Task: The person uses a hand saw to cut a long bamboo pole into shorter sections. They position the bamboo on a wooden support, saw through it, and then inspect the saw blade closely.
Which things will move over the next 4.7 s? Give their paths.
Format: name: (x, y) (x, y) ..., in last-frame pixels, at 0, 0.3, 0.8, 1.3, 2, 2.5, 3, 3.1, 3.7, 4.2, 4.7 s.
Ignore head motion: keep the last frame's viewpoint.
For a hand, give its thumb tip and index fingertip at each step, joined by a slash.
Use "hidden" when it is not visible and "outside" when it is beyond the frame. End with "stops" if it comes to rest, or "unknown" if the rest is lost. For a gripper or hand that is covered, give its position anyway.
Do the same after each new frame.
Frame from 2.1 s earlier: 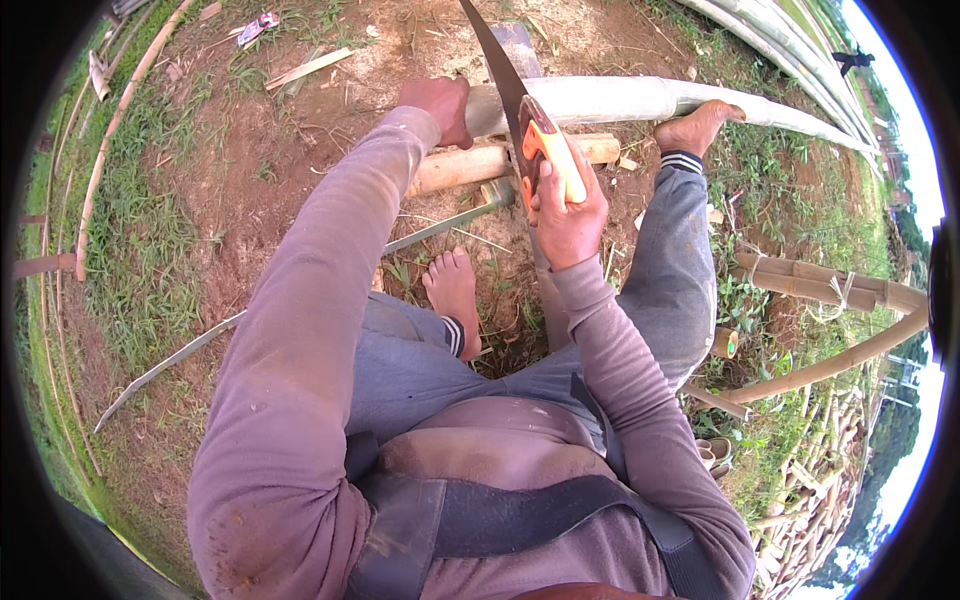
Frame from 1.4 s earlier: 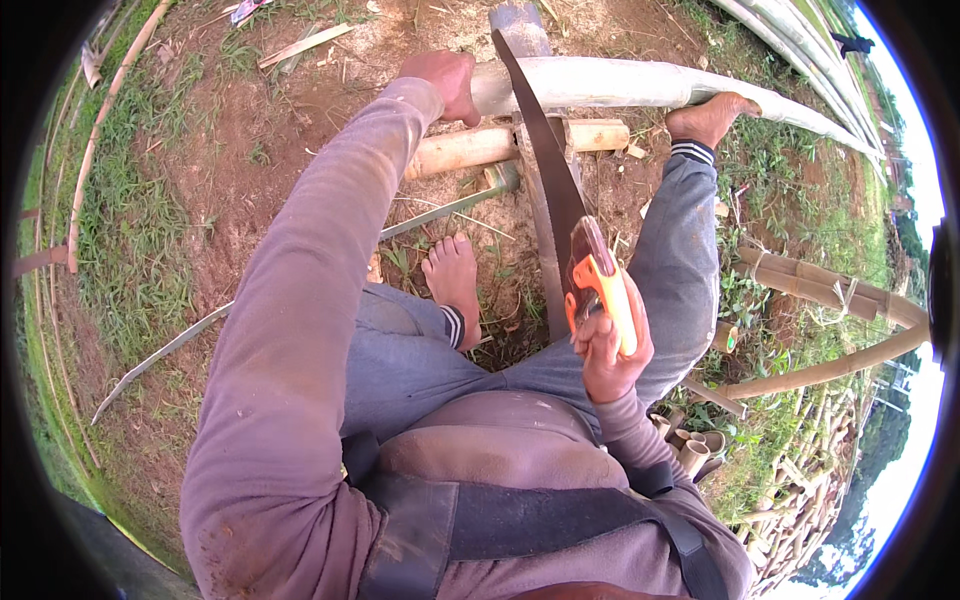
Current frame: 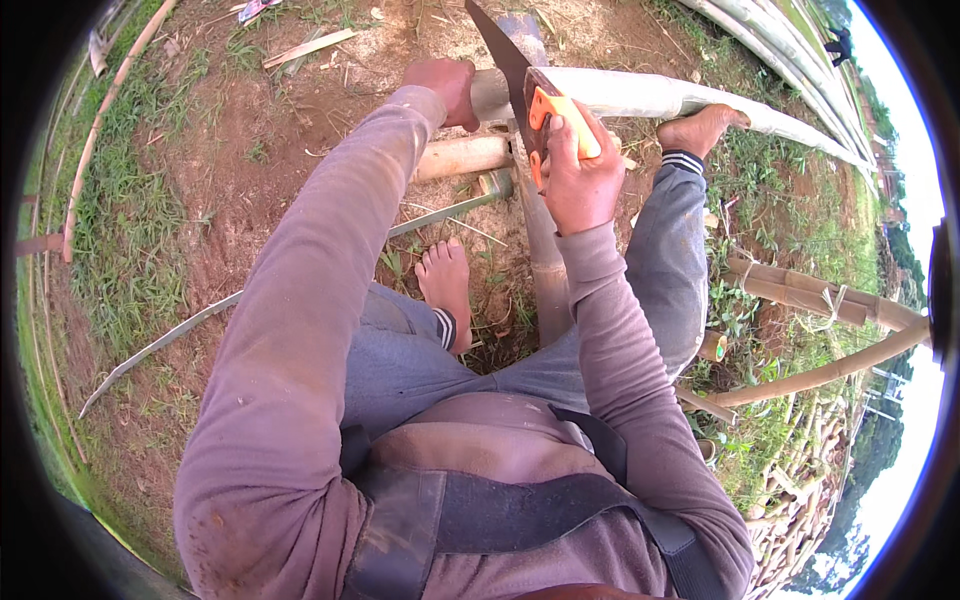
hand saw with orange handle: (521, 87) (552, 204) (549, 195) (533, 131) (544, 183) (541, 161) (518, 91) (535, 113) (634, 217) (597, 223) (557, 232)
machete with wooden handle: hidden hidden hidden hidden hidden hidden hidden hidden (676, 357) (676, 357) (651, 325)
left hand: (470, 127)/(459, 88) (462, 124)/(450, 92) (461, 128)/(449, 91) (460, 122)/(448, 85) (463, 125)/(451, 88) (463, 125)/(453, 84) (467, 128)/(458, 85) (471, 130)/(462, 89) (612, 141)/(609, 126) (566, 203)/(572, 173) (555, 236)/(554, 208)
right hand: (556, 150)/(569, 130) (589, 305)/(604, 267) (580, 290)/(593, 258) (565, 207)/(580, 177) (583, 270)/(595, 239) (574, 245)/(588, 217) (542, 144)/(552, 129) (575, 190)/(580, 173) (586, 360)/(631, 343) (591, 366)/(634, 341) (619, 348)/(637, 356)

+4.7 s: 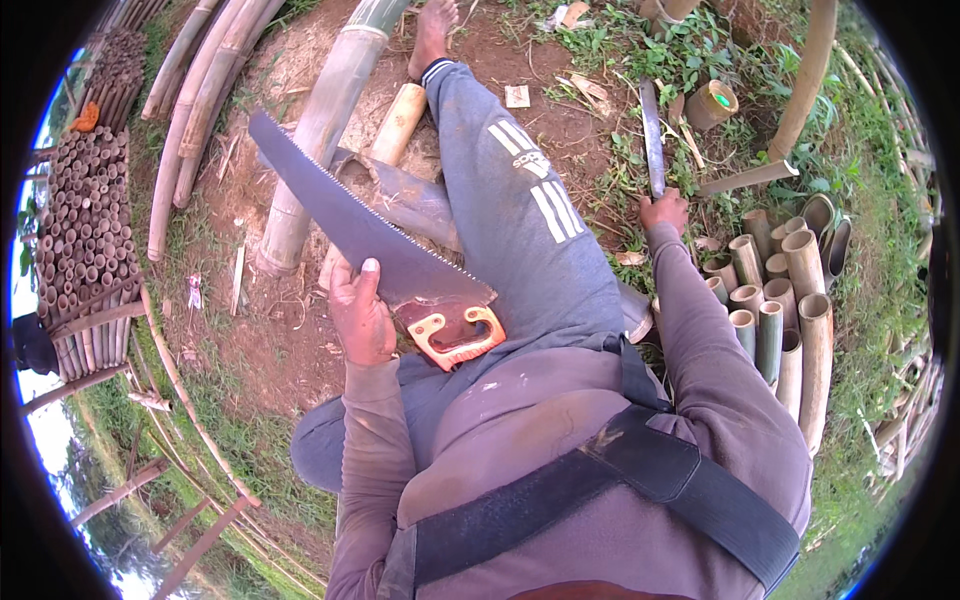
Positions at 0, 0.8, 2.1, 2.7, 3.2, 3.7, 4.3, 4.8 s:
hand saw with orange handle: (378, 247) (353, 243) (342, 325) (329, 346) (348, 364) (354, 396) (352, 405) (349, 407)
machete with wooden handle: (654, 150) (427, 170) (394, 254) (346, 288) (377, 291) (388, 324) (396, 317) (394, 315)
left hand: (372, 257)/(362, 235) (354, 270)/(346, 246) (335, 350)/(330, 301) (328, 373)/(317, 323) (340, 403)/(348, 340) (379, 443)/(390, 382) (386, 443)/(383, 394) (390, 448)/(380, 396)
right hand: (644, 202)/(671, 189) (552, 206)/(548, 175) (433, 298)/(424, 292) (416, 349)/(408, 334) (447, 361)/(458, 351) (451, 394)/(447, 374) (446, 386)/(454, 369) (444, 382)/(464, 369)

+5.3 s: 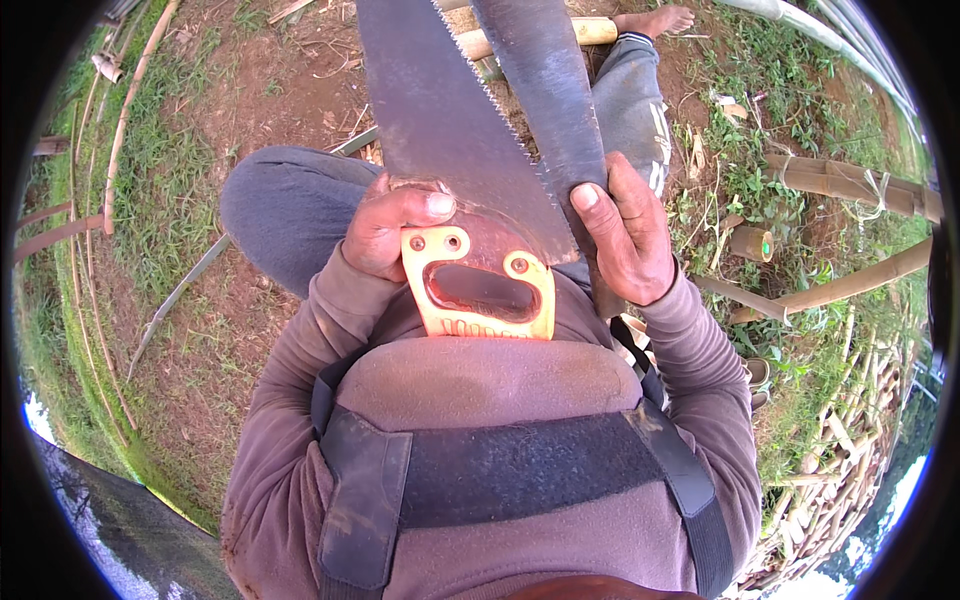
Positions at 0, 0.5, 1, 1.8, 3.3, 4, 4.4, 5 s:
hand saw with orange handle: (446, 132) (449, 134) (446, 138) (446, 133) (453, 148) stops
left hand: (439, 196)/(469, 169) (440, 193)/(469, 178) (443, 204)/(470, 165) (435, 210)/(471, 158) (456, 190)/(474, 129) (462, 187)/(481, 137) (465, 187)/(486, 137) (469, 203)/(489, 140)

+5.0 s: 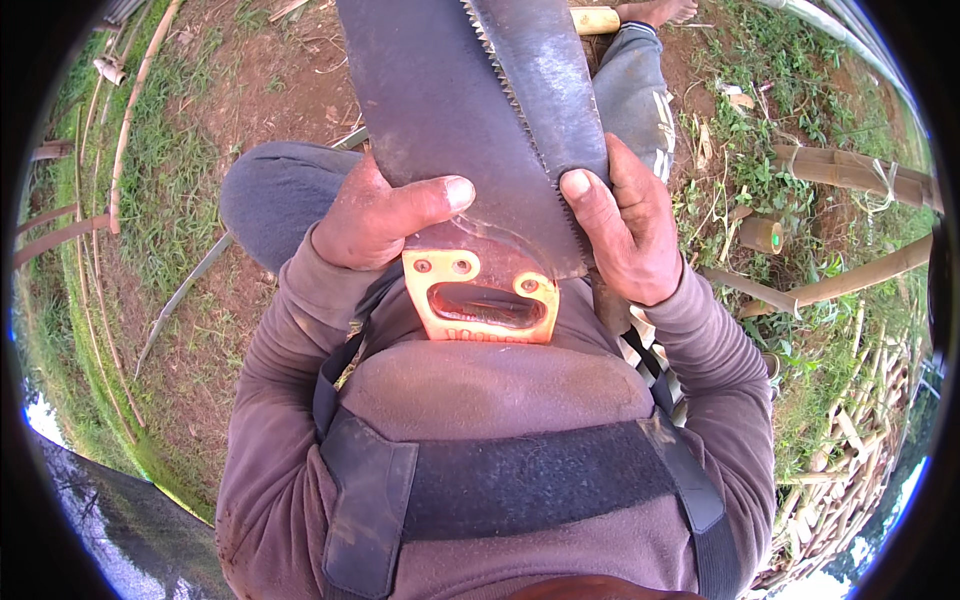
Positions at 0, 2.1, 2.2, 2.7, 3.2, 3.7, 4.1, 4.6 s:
hand saw with orange handle: (447, 132) (462, 146) (465, 132) (457, 129) (465, 134) (469, 142) (471, 135) (484, 126)
machete with wooden handle: (558, 105) (566, 110) (563, 98) (549, 79) (552, 79) (548, 85) (570, 93) (581, 81)
left hand: (461, 186)/(483, 123) (477, 200)/(498, 140) (477, 185)/(497, 131) (432, 102)/(468, 79) (438, 110)/(479, 89) (454, 116)/(485, 93) (485, 130)/(505, 96) (489, 121)/(506, 87)
right hand: (563, 178)/(580, 186) (574, 163)/(592, 174) (575, 154)/(595, 168) (564, 141)/(586, 151) (566, 136)/(586, 140) (565, 149)/(580, 138) (572, 156)/(585, 152) (589, 142)/(609, 155)

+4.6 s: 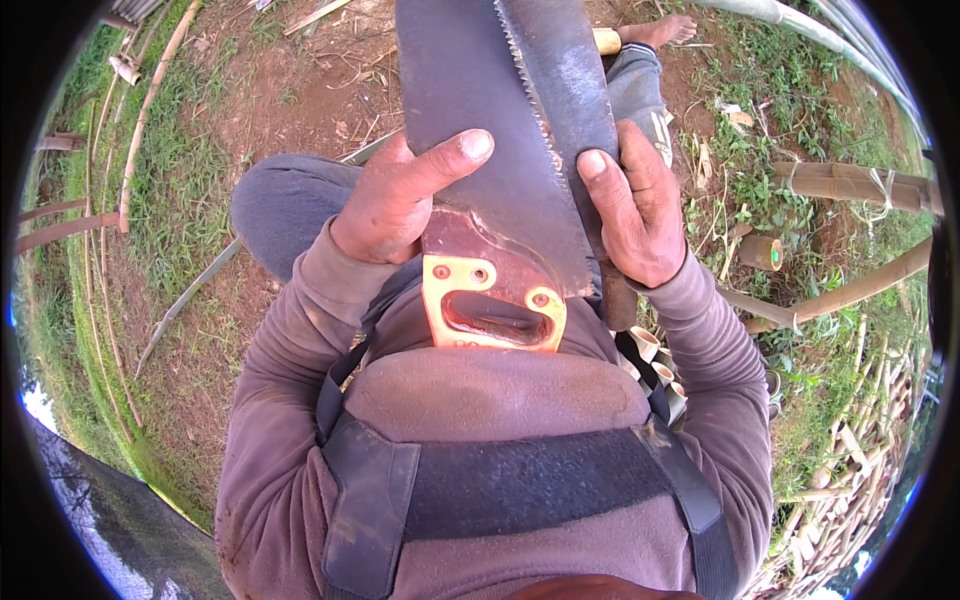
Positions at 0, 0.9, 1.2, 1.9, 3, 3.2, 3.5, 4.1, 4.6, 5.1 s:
hand saw with orange handle: (483, 141) (485, 148) (489, 152) (491, 149) (500, 150) (500, 150) (497, 147) (502, 135) stops
machete with wooden handle: (574, 99) (561, 102) (553, 104) (583, 99) (579, 95) (579, 97) (587, 94) (579, 81) (577, 83) (589, 91)
left hand: (486, 135)/(505, 105) (480, 136)/(504, 111) (487, 143)/(507, 112) (510, 148)/(529, 125) (508, 154)/(523, 122) (509, 155)/(524, 118) (518, 151)/(533, 121) (510, 145)/(524, 110) (508, 150)/(524, 117) (523, 156)/(533, 119)
right hand: (582, 157)/(602, 170) (577, 166)/(594, 161) (571, 167)/(589, 157) (574, 147)/(594, 140) (578, 147)/(597, 142) (577, 150)/(597, 138) (582, 142)/(587, 128) (581, 132)/(594, 133) (581, 137)/(599, 134) (586, 147)/(598, 136)

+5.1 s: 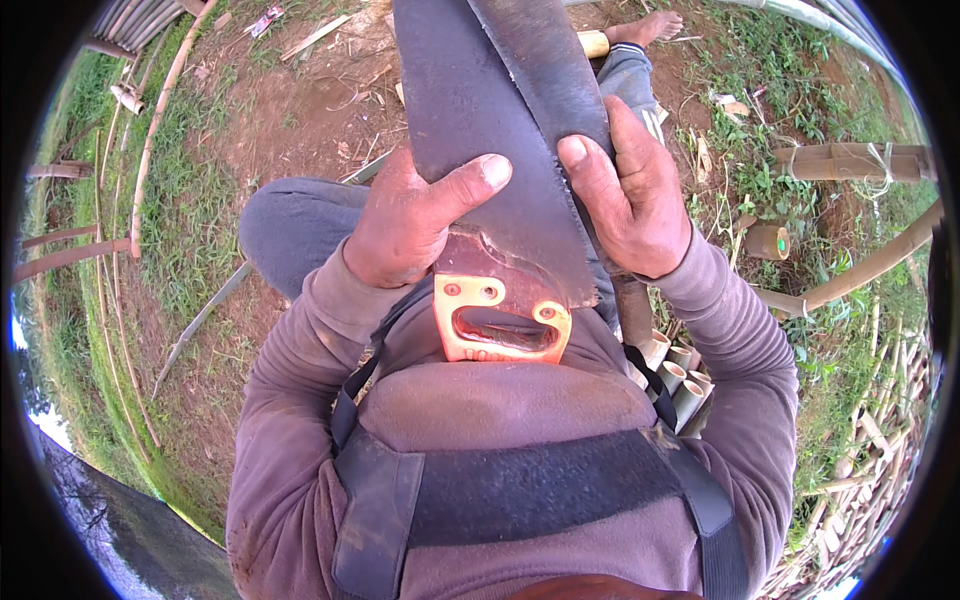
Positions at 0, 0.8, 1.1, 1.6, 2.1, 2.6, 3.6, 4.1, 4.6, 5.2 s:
hand saw with orange handle: (486, 145) (482, 132) (486, 134) (484, 144) (484, 148) (485, 151) (501, 147) (506, 147) (505, 140) (493, 142)
machete with wooden handle: (562, 90) (554, 65) (551, 66) (547, 74) (553, 74) (560, 82) (582, 72) (574, 71) (592, 79) (597, 68)
left hand: (502, 159)/(513, 124) (435, 101)/(494, 95) (444, 107)/(499, 101) (440, 117)/(493, 105) (451, 109)/(494, 92) (501, 119)/(516, 99) (509, 127)/(522, 103) (511, 122)/(528, 96) (522, 119)/(532, 92) (462, 63)/(504, 62)
right hand: (563, 144)/(577, 134) (559, 109)/(582, 115) (553, 117)/(579, 117) (554, 136)/(581, 125) (564, 140)/(583, 123) (574, 146)/(590, 128) (590, 125)/(614, 130) (582, 128)/(603, 121) (587, 125)/(602, 121) (589, 106)/(617, 117)

